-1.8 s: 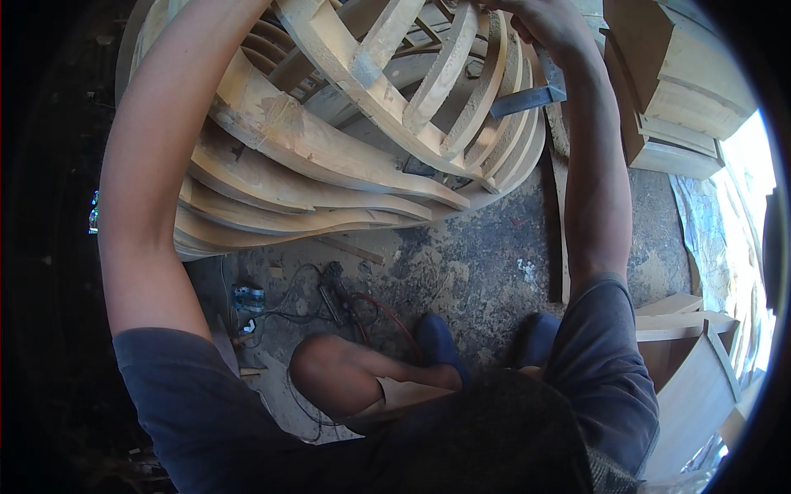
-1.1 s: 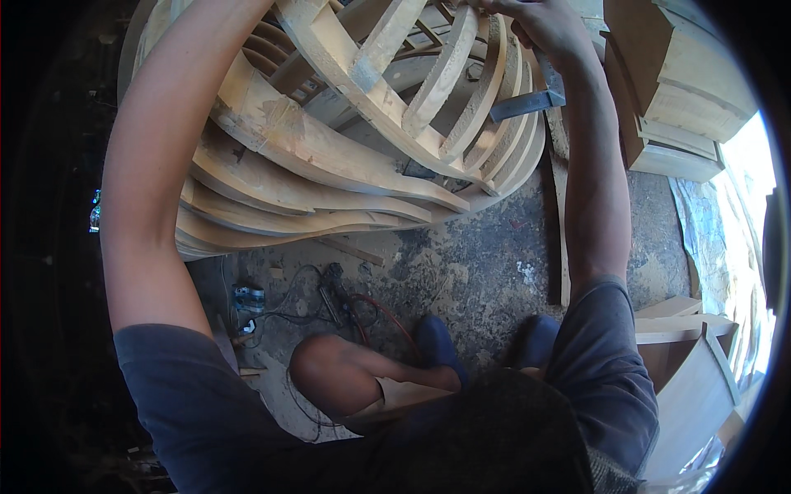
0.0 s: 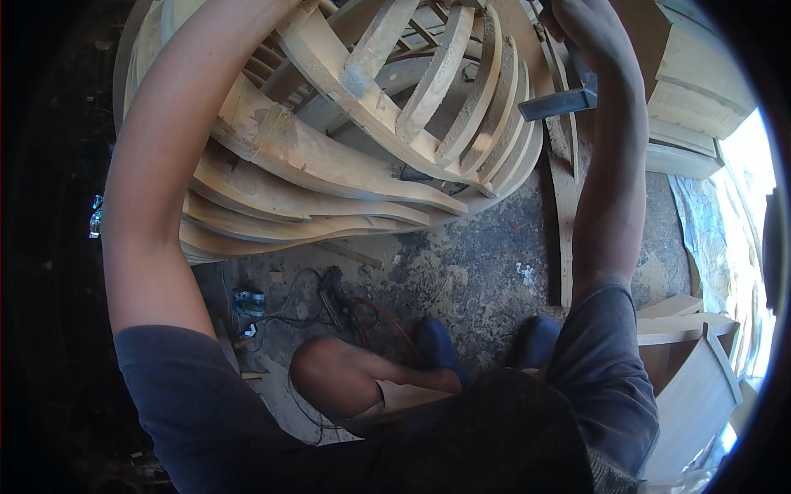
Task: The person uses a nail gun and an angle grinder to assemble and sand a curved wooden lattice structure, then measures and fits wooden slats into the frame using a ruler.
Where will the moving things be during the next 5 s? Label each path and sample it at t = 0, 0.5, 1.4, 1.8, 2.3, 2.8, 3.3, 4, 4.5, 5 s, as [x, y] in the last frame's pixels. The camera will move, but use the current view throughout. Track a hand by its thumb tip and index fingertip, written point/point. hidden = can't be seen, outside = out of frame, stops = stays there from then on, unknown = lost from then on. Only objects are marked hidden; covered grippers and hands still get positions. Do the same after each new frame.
metal try square ruler: [564, 101] [519, 9] [651, 47] [643, 48] [640, 41] [635, 44] [638, 49] [633, 48] [636, 46] [640, 42]
left hand: outside outside outside outside [453, 1]/outside outside outside outside outside outside
right hand: outside [560, 7]/[554, 3] outside outside outside outside outside outside outside outside

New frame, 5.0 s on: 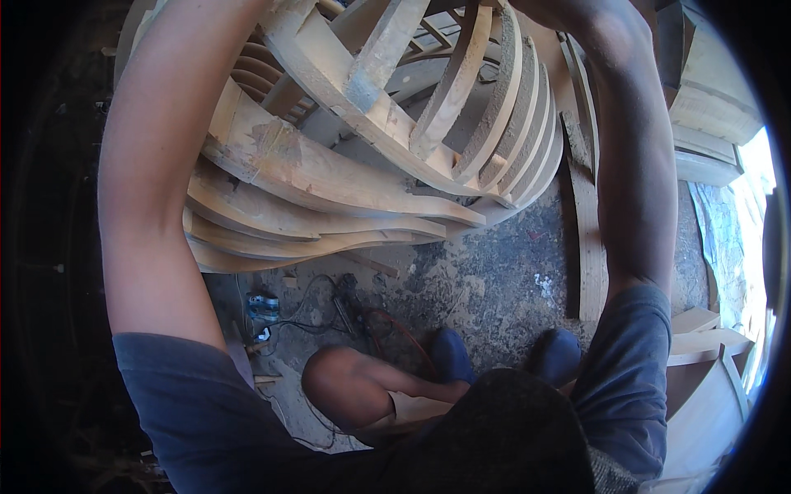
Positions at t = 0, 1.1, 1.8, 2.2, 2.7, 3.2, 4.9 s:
metal try square ruler: [670, 47] [664, 48] hidden hidden [633, 72] [615, 49] hidden
right hand: outside outside outside outside [605, 10]/outside outside unknown

